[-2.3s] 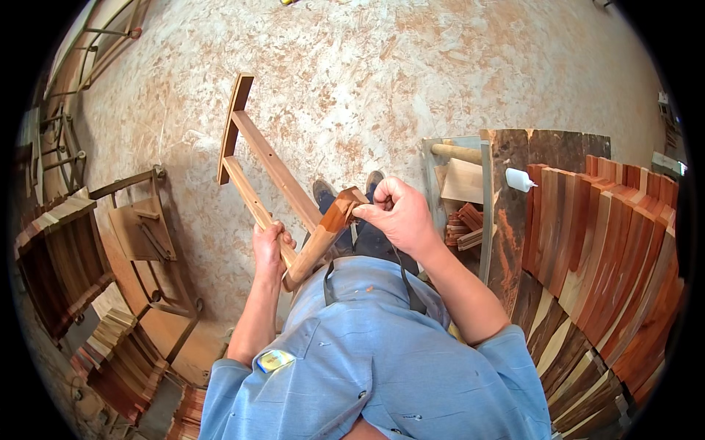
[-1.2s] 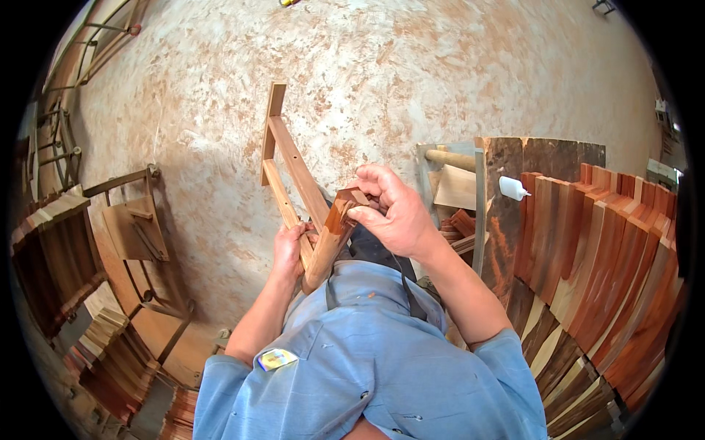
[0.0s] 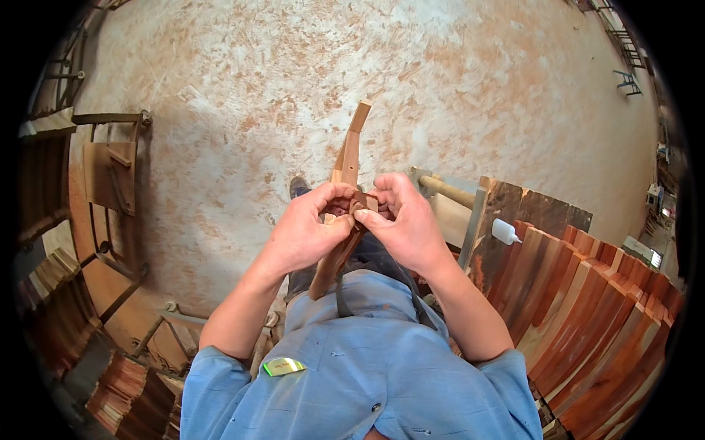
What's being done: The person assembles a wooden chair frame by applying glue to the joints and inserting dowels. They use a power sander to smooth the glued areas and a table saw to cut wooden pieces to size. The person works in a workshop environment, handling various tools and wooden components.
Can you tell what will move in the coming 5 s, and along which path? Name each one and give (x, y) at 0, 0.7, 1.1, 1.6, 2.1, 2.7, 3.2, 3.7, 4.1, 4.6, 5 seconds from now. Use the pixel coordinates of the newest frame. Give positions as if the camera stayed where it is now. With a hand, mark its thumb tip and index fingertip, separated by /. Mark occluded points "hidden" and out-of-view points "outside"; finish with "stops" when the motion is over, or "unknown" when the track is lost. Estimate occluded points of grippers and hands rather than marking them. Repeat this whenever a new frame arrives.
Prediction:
wooden chair frame: (347, 187) (333, 179) (320, 173) (310, 175) (301, 176) stops
left hand: (348, 220)/(355, 194) (327, 201)/(330, 174) (297, 194)/(306, 152) (286, 197)/(290, 176) (274, 199)/(279, 179) (272, 198)/(274, 181) (270, 198)/(273, 181) (267, 194)/(270, 181) (264, 195)/(270, 179) (269, 189)/(274, 175) (270, 194)/(267, 175)
right hand: (360, 211)/(375, 185) (337, 242)/(336, 196) (315, 241)/(316, 201) (301, 245)/(300, 205) (292, 246)/(292, 208) (291, 244)/(291, 206) stops

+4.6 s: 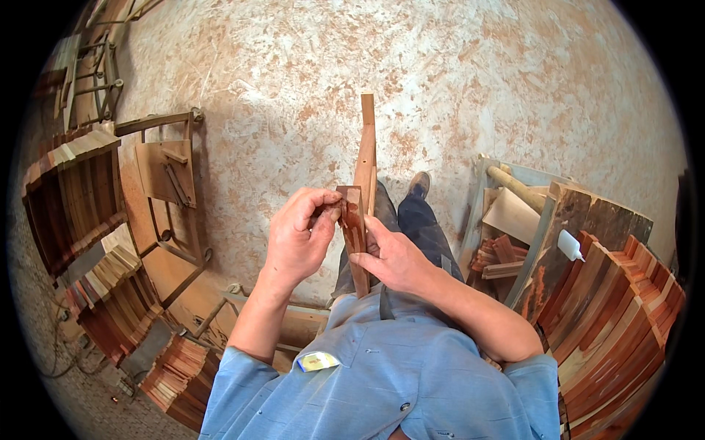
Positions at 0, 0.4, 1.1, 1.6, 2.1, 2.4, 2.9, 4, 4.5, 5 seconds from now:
wooden chair frame: (361, 188) (363, 188) (369, 189) (371, 189) (375, 190) (379, 190) (383, 186) (388, 191) (394, 193) (405, 187)
left hand: (330, 211)/(335, 197) (332, 214)/(328, 194) (344, 212)/(340, 211) (349, 218)/(351, 180) (356, 217)/(353, 168) (362, 215)/(359, 168) (374, 209)/(367, 162) (375, 207)/(382, 150) (367, 204)/(381, 141) (393, 273)/(385, 224)
right hand: (355, 258)/(355, 219) (356, 258)/(356, 217) (361, 258)/(363, 220) (364, 263)/(363, 225) (366, 264)/(365, 227) (370, 263)/(369, 224) (373, 259)/(372, 219) (376, 258)/(378, 217) (380, 256)/(383, 217) (399, 229)/(400, 193)

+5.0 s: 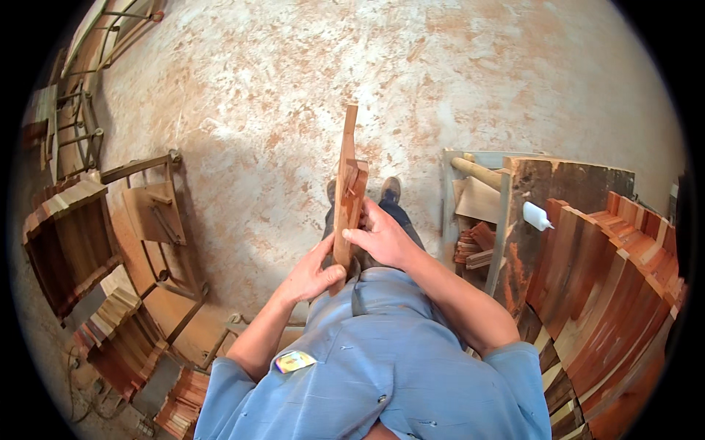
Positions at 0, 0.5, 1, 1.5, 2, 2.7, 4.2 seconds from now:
wooden chair frame: (347, 192) (368, 164) (378, 166) (372, 173) (347, 171) (312, 155) (317, 153)
white glue bottle: (536, 217) (536, 217) (536, 217) (532, 213) (472, 229) (445, 223) (442, 221)
left hand: (347, 272)/(340, 230) (377, 256)/(358, 237) (376, 261)/(355, 241) (371, 266)/(346, 246) (368, 273)/(341, 257) (341, 269)/(321, 260) (340, 267)/(322, 259)
right hand: (346, 231)/(344, 199) (391, 202)/(388, 182) (498, 245)/(503, 240) (524, 211)/(531, 209) (459, 232)/(463, 214) (441, 232)/(452, 220) (445, 229)/(455, 220)

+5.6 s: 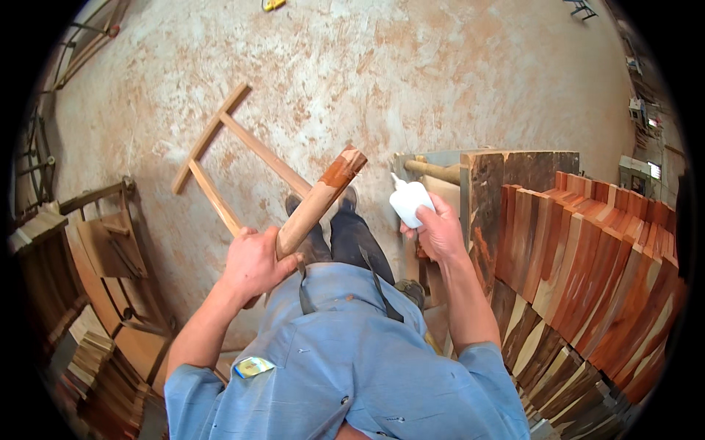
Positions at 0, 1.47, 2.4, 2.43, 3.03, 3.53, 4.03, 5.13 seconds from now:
wooden chair frame: (268, 157) outside hidden hidden hidden hidden hidden hidden
white glue bottle: (411, 202) outside hidden hidden hidden hidden hidden hidden
left hand: (297, 259)/(271, 245) outside unknown
right hand: (414, 207)/(406, 197) outside unknown

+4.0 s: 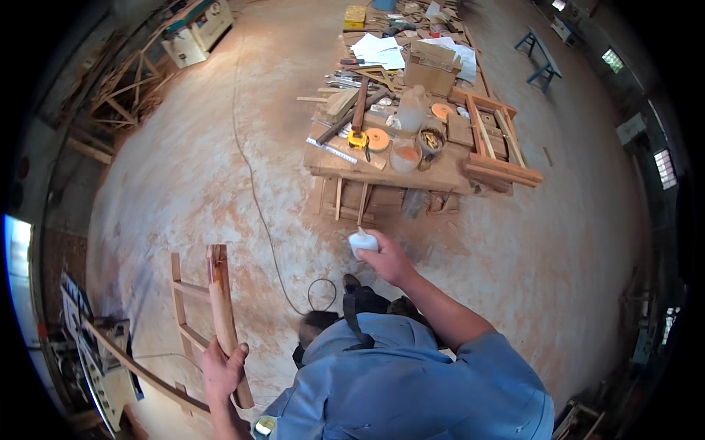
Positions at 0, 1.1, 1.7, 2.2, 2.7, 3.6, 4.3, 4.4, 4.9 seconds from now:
wooden chair frame: (204, 308) (253, 49) (334, 29) (375, 33) (381, 42) (376, 42) stops
white glue bottle: (362, 244) (301, 124) (318, 107) (296, 80) (299, 79) (317, 77) (326, 55) (326, 54) (317, 54)
left hand: (244, 347)/(231, 347) (232, 88)/(228, 86) (298, 53)/(300, 48) (337, 49)/(341, 44) (343, 56)/(348, 51) (336, 55)/(348, 48) (323, 55)/(331, 58) stops
right hand: (358, 255)/(357, 238) (291, 127)/(300, 122) (311, 105)/(324, 106) (293, 79)/(303, 81) (296, 76)/(305, 81) (314, 75)/(320, 77) (333, 71)/(347, 72) (342, 76)/(353, 77) (347, 79)/(347, 83)

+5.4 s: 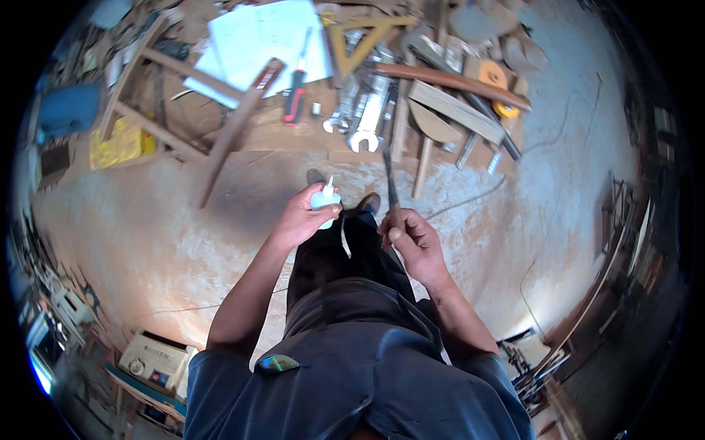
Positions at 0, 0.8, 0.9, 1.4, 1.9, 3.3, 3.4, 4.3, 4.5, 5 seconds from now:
white glue bottle: (325, 206) (456, 194) (454, 190) stops
wood-handled chisel: (393, 203) (495, 219) (490, 213) (483, 201) (481, 201) (483, 202) (482, 200) (484, 199) (476, 199) (478, 201)
left hand: (337, 208)/(338, 193) (470, 185)/(463, 185) (467, 180)/(460, 181) (457, 180)/(456, 178) (459, 180)/(456, 179) stops
right hand: (392, 227)/(387, 219) (476, 230)/(470, 228) (471, 224)/(467, 218) (464, 213)/(465, 199) (461, 217)/(463, 203) (464, 216)/(466, 205) (464, 215)/(465, 204) (465, 213)/(468, 201) (456, 212)/(459, 201) (458, 215)/(460, 204)

